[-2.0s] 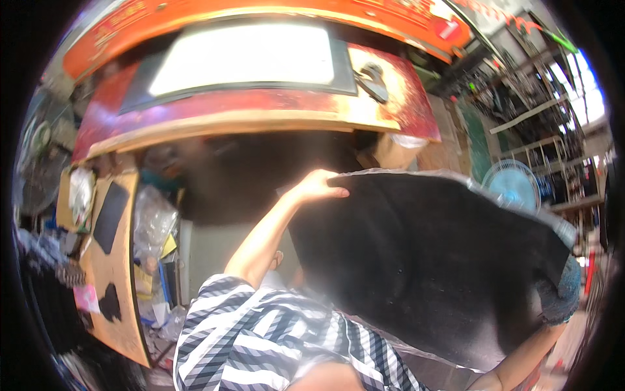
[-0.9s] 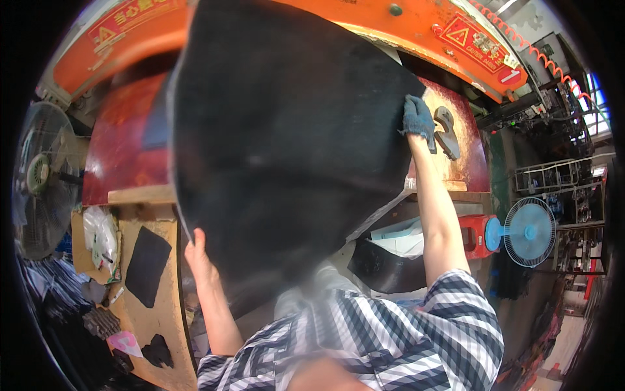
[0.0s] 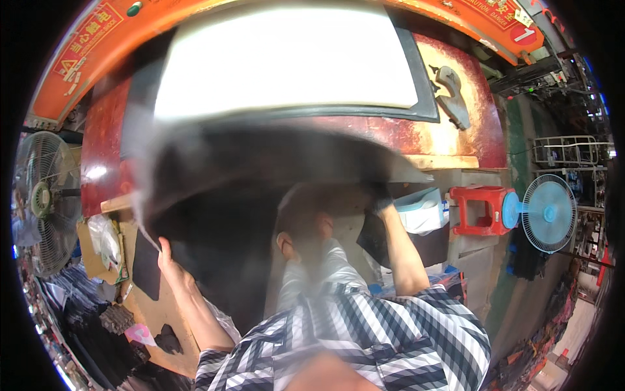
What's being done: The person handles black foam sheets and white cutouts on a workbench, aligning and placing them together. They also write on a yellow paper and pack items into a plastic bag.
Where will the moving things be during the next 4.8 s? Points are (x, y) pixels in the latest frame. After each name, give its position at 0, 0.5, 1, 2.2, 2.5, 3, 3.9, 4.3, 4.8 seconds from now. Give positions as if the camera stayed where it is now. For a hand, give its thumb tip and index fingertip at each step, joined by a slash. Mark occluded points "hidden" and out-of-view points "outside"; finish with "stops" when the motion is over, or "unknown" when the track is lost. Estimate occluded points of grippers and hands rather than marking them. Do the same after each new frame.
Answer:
large black foam sheet: (244, 191) (310, 209) (358, 244) (423, 274) (412, 251) stops
black sheet with plastic film edges: (405, 244) (405, 244) (405, 244) (405, 244) (372, 223) (376, 213) (376, 217) (382, 222) (372, 209)
left hand: (161, 236)/(172, 231) (236, 228)/(231, 226) (345, 279)/(356, 274) (379, 219)/(377, 206) (376, 210)/(372, 201) (379, 204)/(379, 199) (372, 230)/(378, 216) (386, 216)/(386, 207) (395, 215)/(394, 213)
right hand: (365, 190)/(369, 184) (351, 222)/(352, 218) (374, 260)/(369, 254) (432, 298)/(429, 297) (314, 311)/(316, 305) (355, 284)/(358, 277) (340, 290)/(344, 282) (313, 306)/(315, 299) (365, 292)/(366, 286)

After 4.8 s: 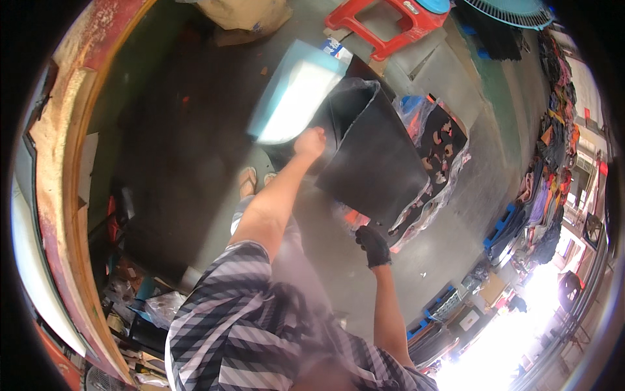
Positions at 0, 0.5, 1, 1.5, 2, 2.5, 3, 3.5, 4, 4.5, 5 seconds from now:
black sheet with plastic film edges: (298, 147) (322, 134) (341, 91) (233, 280) outside outside (186, 385) outside outside outside hidden
left hand: (323, 138)/(321, 135) (325, 126)/(312, 121) (340, 157)/(329, 155) (357, 336)/(349, 326) outside outside outside (221, 348)/(220, 343) outside outside unknown
right hand: (362, 241)/(359, 232) (336, 296)/(334, 290) (364, 218)/(361, 209) (354, 210)/(314, 203) outside outside (193, 390)/(187, 386) (241, 385)/(237, 377) (381, 306)/(375, 310) outside unknown

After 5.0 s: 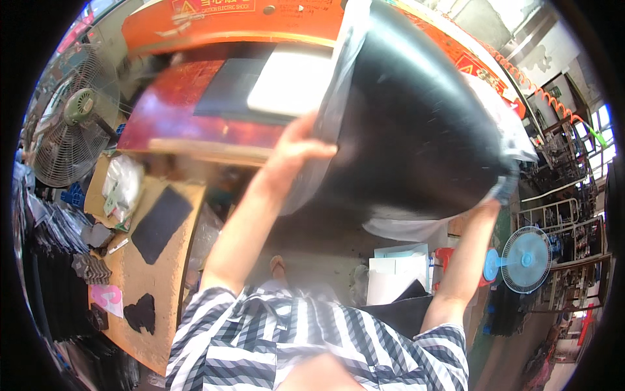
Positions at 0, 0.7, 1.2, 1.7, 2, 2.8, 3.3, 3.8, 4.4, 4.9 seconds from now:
black sheet with plastic film edges: (410, 127) (348, 135) (349, 134) (360, 127) (365, 96) (379, 96) (376, 86) stops
metal cutting die: (448, 144) (448, 144) (448, 144) (448, 144) (448, 144) (457, 167) (402, 99) (372, 102) (369, 88) hidden
red sliding press table with wooden edge: (254, 135) (254, 135) (254, 135) (254, 135) (254, 135) (254, 135) (254, 135) (296, 131) (312, 113) (340, 86)
white cutting board: (293, 83) (293, 83) (293, 83) (293, 83) (293, 83) (293, 83) (293, 83) (317, 84) (331, 72) (349, 66)
left hand: (328, 154)/(336, 112) (311, 73)/(314, 72) (292, 93)/(286, 87) (316, 94)/(307, 90) (351, 113)/(351, 94) (343, 129)/(344, 112) (342, 126)/(344, 118) (322, 155)/(323, 151) (324, 129)/(325, 126) (332, 99)/(327, 89)
right hand: (505, 157)/(495, 145) (418, 91)/(417, 92) (397, 170)/(397, 170) (400, 110)/(407, 114) (405, 105)/(405, 103) (457, 157)/(463, 164) (398, 85)/(403, 93) (368, 91)/(384, 94) (390, 81)/(385, 83) (425, 57)/(421, 59)

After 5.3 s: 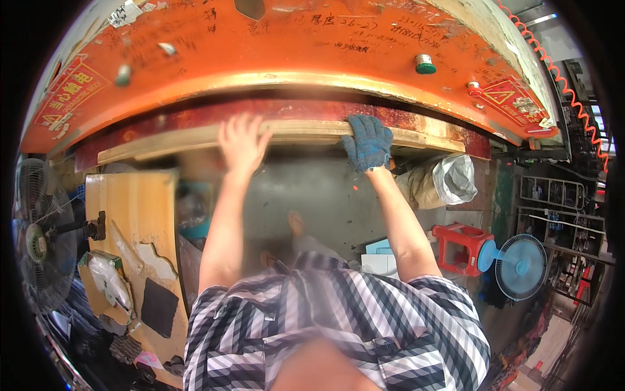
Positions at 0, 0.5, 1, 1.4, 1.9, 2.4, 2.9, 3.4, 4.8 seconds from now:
metal cutting die: hidden hidden (314, 101) (317, 135) (306, 156) (354, 165) (352, 142) (351, 119) hidden
red sliding press table with wooden edge: (288, 117) (279, 119) (276, 174) (266, 231) (262, 245) (262, 245) (262, 245) (261, 213) (287, 125)
white cutting board: (276, 109) (269, 118) (261, 129) (240, 177) (207, 199) (207, 199) (207, 199) (224, 163) hidden
left hand: (267, 132)/(258, 117) (261, 138)/(253, 123) (257, 198)/(252, 198) (260, 243)/(255, 249) (261, 256)/(257, 257) (259, 255)/(257, 256) (260, 253)/(257, 255) (255, 220)/(252, 223) (254, 141)/(249, 133)
right hand: (346, 139)/(352, 120) (341, 142)/(348, 124) (350, 177)/(351, 177) (303, 127)/(332, 107) (295, 148)/(304, 133) (349, 152)/(366, 134) (346, 130)/(366, 110) (363, 104)/(369, 99) (343, 142)/(348, 135)

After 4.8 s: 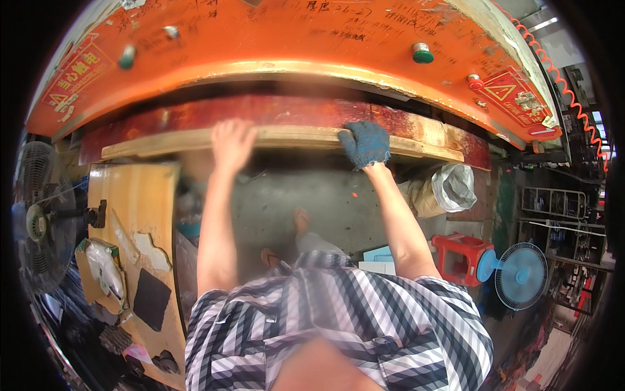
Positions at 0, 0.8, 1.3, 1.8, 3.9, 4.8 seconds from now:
black sheet with plastic film edges: (286, 161) (286, 161) (286, 161) (283, 198) (253, 218) (257, 217)
metal cutting die: hidden (342, 111) (344, 153) (417, 213) (413, 239) (413, 239)
black cut-out foam pieces: (273, 166) (273, 166) (273, 166) (273, 166) (232, 196) (299, 227)
red sliding press table with wooden edge: (288, 117) (241, 211) (207, 274) (237, 303) stops
white cutting board: hidden (227, 135) (204, 178) (191, 184) stops
left hand: (254, 132)/(250, 125) (248, 208)/(244, 212) (255, 253)/(248, 259) (263, 248)/(261, 235) (236, 225)/(248, 222) (291, 228)/(304, 218)
right hand: (343, 135)/(349, 129) (365, 149)/(370, 144) (343, 140)/(368, 118) (424, 189)/(420, 180) (242, 200)/(240, 192) (314, 240)/(310, 209)

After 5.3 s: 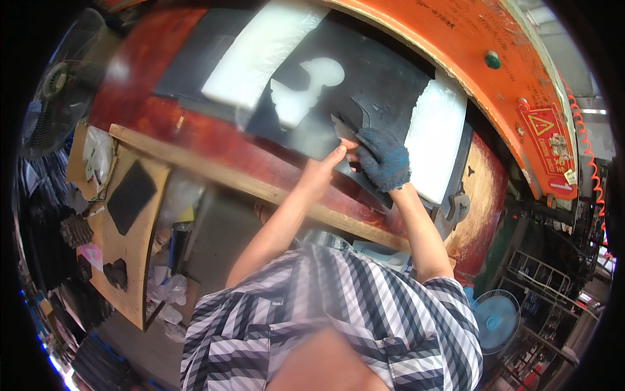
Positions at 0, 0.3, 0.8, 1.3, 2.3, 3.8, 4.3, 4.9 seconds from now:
black sheet with plastic film edges: (342, 103) (341, 104) (181, 317) (181, 317) (181, 317) (427, 220) (445, 227) (419, 206)
metal cutting die: (452, 213) (452, 213) (452, 213) (452, 213) (452, 213) (464, 266) (517, 268) (411, 137)
black cut-out foam pieces: (356, 137) (487, 93) (143, 208) (85, 318) (111, 314) stops
red sliding press table with wooden edge: (278, 166) (278, 166) (278, 166) (278, 166) (302, 231) (297, 242) (297, 242) (273, 226)
white cutting board: (264, 54) (264, 54) (264, 54) (264, 54) (319, 81) (452, 289) (452, 289) (218, 162)
left hand: (342, 148)/(346, 141) (348, 154)/(353, 159) (190, 229)/(209, 215) (100, 302)/(98, 295) (205, 222)/(206, 211) (354, 163)/(356, 143) (386, 191)/(389, 174) (284, 253)/(291, 249)
right hand: (364, 151)/(366, 134) (503, 106)/(496, 93) (174, 194)/(170, 171) (106, 302)/(100, 303) (431, 273)/(453, 259) (467, 264)/(479, 262) (517, 273)/(533, 262) (415, 133)/(427, 113)

